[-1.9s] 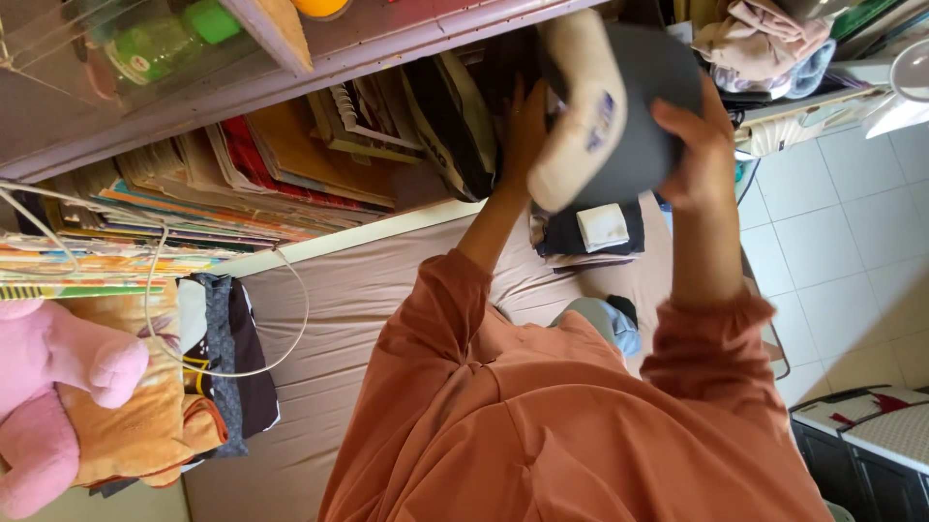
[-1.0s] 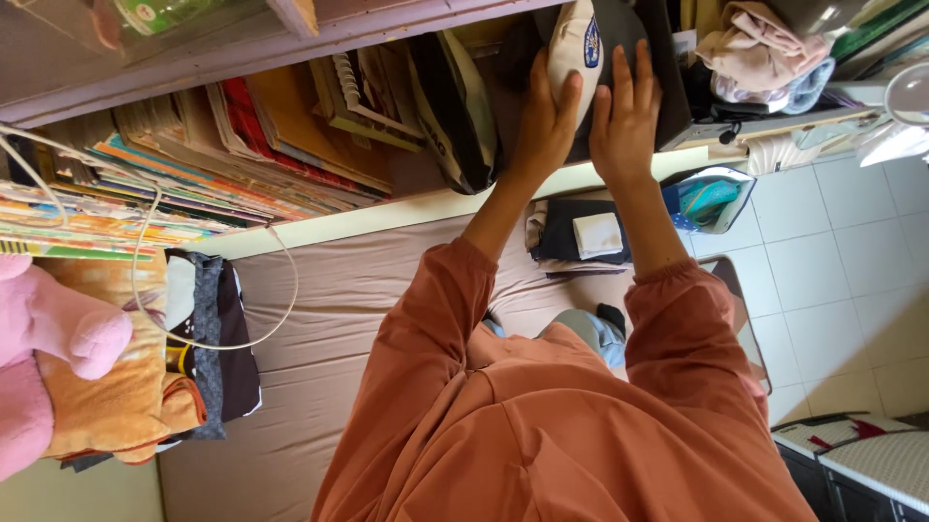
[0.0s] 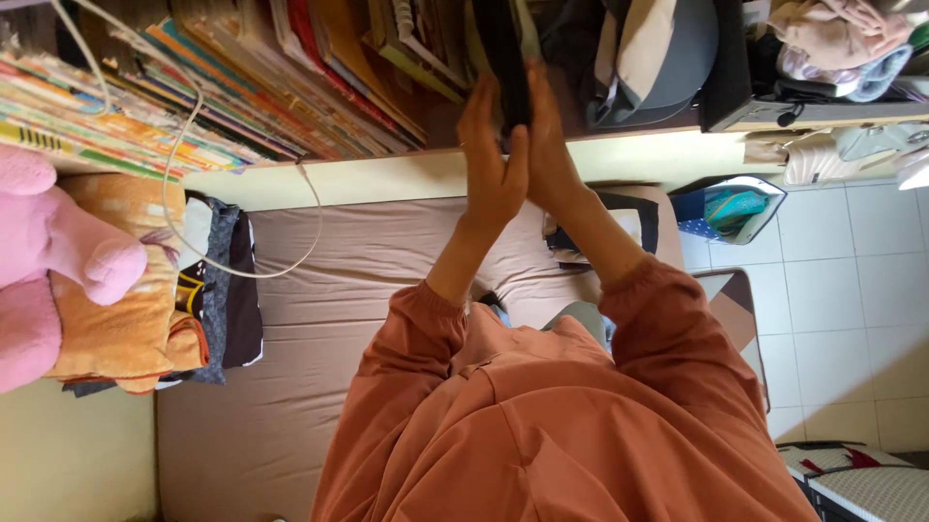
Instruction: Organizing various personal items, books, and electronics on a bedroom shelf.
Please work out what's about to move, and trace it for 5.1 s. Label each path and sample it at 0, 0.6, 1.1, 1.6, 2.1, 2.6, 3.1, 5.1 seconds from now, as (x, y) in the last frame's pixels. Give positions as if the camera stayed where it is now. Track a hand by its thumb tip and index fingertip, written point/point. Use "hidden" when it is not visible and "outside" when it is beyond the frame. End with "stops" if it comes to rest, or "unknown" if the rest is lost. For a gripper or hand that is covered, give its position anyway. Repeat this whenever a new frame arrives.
black-trimmed wash bag: (504, 61) (532, 68) (503, 63) (443, 62) stops
bunch of thin books and folders: (312, 84) (291, 88) (306, 92) (241, 93) (242, 91) (247, 80) (249, 52) (16, 150)
bunch of notebooks with spiral binding: (418, 43) (418, 43) (403, 33) (404, 49) (415, 30) (397, 26) outside hidden
left hand: (521, 129)/(487, 86) (480, 86)/(397, 56) (444, 116)/(412, 62) (374, 91)/(256, 94) (388, 100)/(308, 79) (396, 108)/(348, 86) (404, 106)/(364, 71) outside
right hand: (499, 143)/(532, 73) (562, 101)/(570, 85) (528, 119)/(571, 108) (427, 109)/(449, 29) (425, 98)/(436, 30) (410, 92)/(431, 21) (396, 114)/(421, 46) unknown

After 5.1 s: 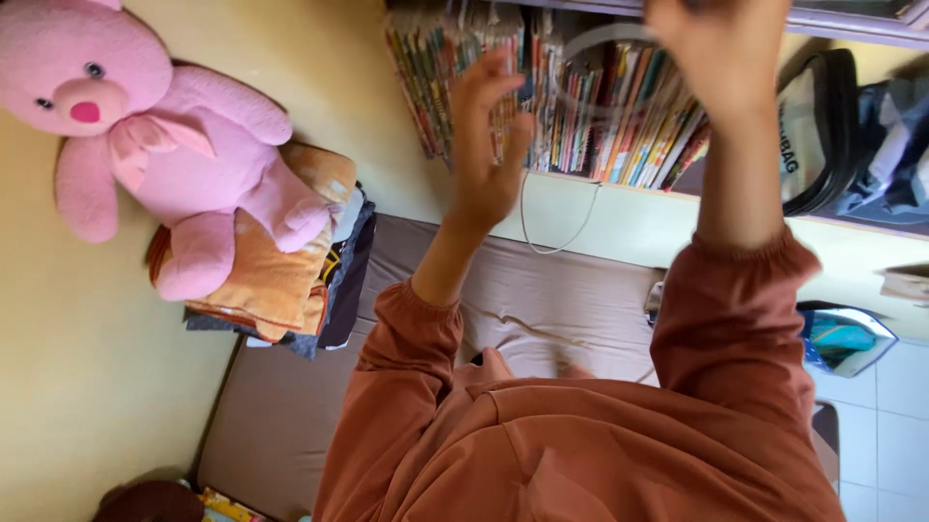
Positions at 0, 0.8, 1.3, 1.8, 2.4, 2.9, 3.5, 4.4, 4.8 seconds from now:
white charger with cable: hidden (627, 211) (678, 240) (700, 234) (703, 256) (703, 255) (701, 260) (726, 252) (728, 247)
left hand: (525, 113)/(522, 79) (634, 218)/(654, 192) (684, 254)/(700, 214) (702, 237)/(697, 212) (709, 250)/(700, 222) (705, 262)/(682, 234) (700, 263)/(688, 239) (694, 326)/(687, 330) (647, 263)/(663, 256)

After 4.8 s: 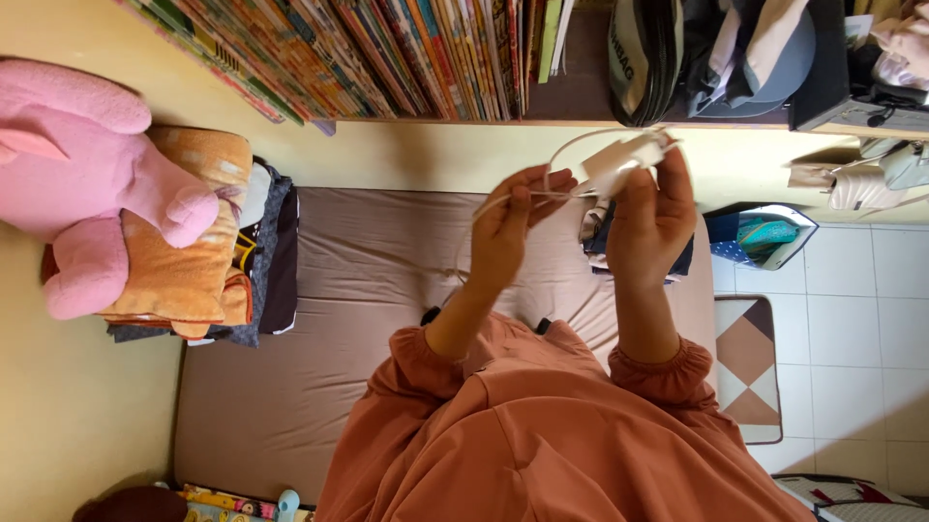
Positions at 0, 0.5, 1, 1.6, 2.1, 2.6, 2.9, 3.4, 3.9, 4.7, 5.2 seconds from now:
white charger with cable: (621, 162) (614, 170) (627, 160) (550, 211) (555, 211) (554, 210) (555, 218) (547, 196) (561, 178) (577, 172) (564, 182)
left hand: (536, 194)/(555, 183) (526, 197)/(544, 192) (440, 207)/(451, 201) (540, 185)/(551, 158) (556, 193)/(562, 170) (566, 210)/(556, 186) (562, 221)/(556, 196) (545, 180)/(536, 168) (528, 179)/(510, 164) (502, 180)/(504, 142) (514, 166)/(527, 126)
right hand: (642, 176)/(658, 138) (632, 175)/(643, 139) (639, 170)/(664, 134) (560, 214)/(561, 167) (558, 215)/(563, 173) (560, 219)/(575, 154) (558, 228)/(575, 185) (574, 193)/(568, 169) (574, 184)/(586, 145) (594, 171)/(608, 131) (578, 183)/(584, 142)

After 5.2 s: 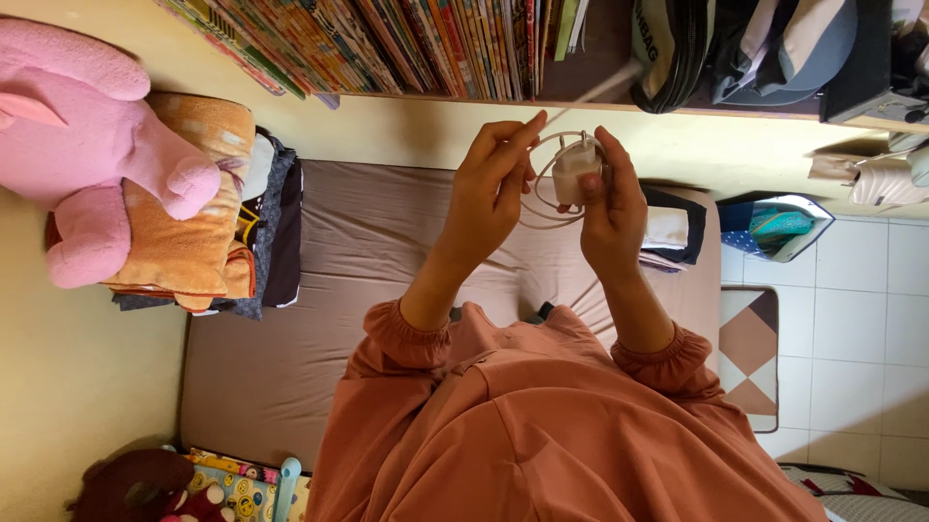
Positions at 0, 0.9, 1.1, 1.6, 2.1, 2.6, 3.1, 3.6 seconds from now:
white charger with cable: (576, 174) (566, 184) (567, 185) (567, 182) (588, 176) (577, 174) (569, 148) (631, 135)
left hand: (525, 155)/(541, 113) (551, 171)/(561, 145) (553, 171)/(557, 147) (550, 164)/(552, 139) (569, 188)/(589, 137) (579, 203)/(587, 140) (569, 169)/(561, 117) (453, 173)/(521, 127)
right hand: (591, 176)/(600, 133) (577, 185)/(580, 153) (578, 187)/(584, 154) (576, 184)/(582, 151) (606, 182)/(635, 134) (603, 173)/(598, 142) (586, 167)/(592, 138) (652, 146)/(686, 107)

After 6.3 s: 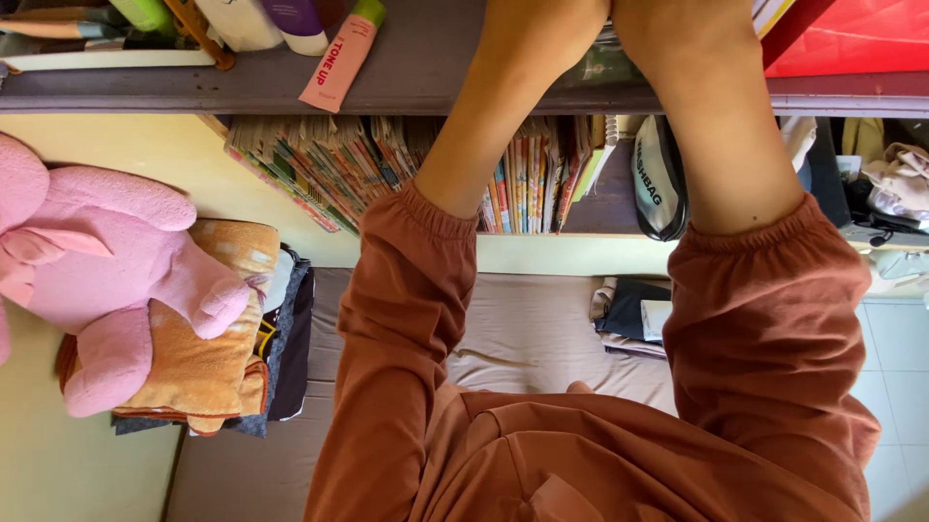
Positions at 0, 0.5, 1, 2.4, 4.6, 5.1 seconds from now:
white charger with cable: hidden (621, 12) (572, 46) stops
pink tube with green cap: (341, 61) (341, 61) (328, 74) (358, 35) outside outside
purple tube with white cap: (296, 22) (296, 22) (296, 22) (315, 36) (252, 2) (252, 2)
red paper gift bag: (856, 36) (856, 36) hidden hidden hidden (737, 321)

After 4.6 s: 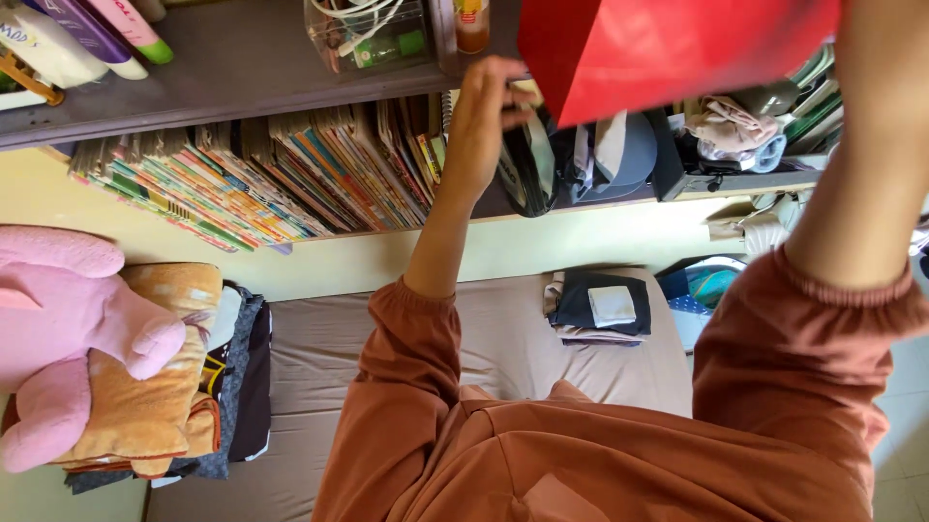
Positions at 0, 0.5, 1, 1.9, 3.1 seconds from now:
red paper gift bag: hidden (647, 270) (624, 320) (620, 299) (595, 263)
pink phone case: hidden (580, 303) (602, 358) (602, 329) (581, 276)
left hand: (494, 74)/(521, 70) (535, 218)/(576, 214) (555, 262)/(588, 266) (545, 251)/(582, 256) (510, 231)/(546, 227)

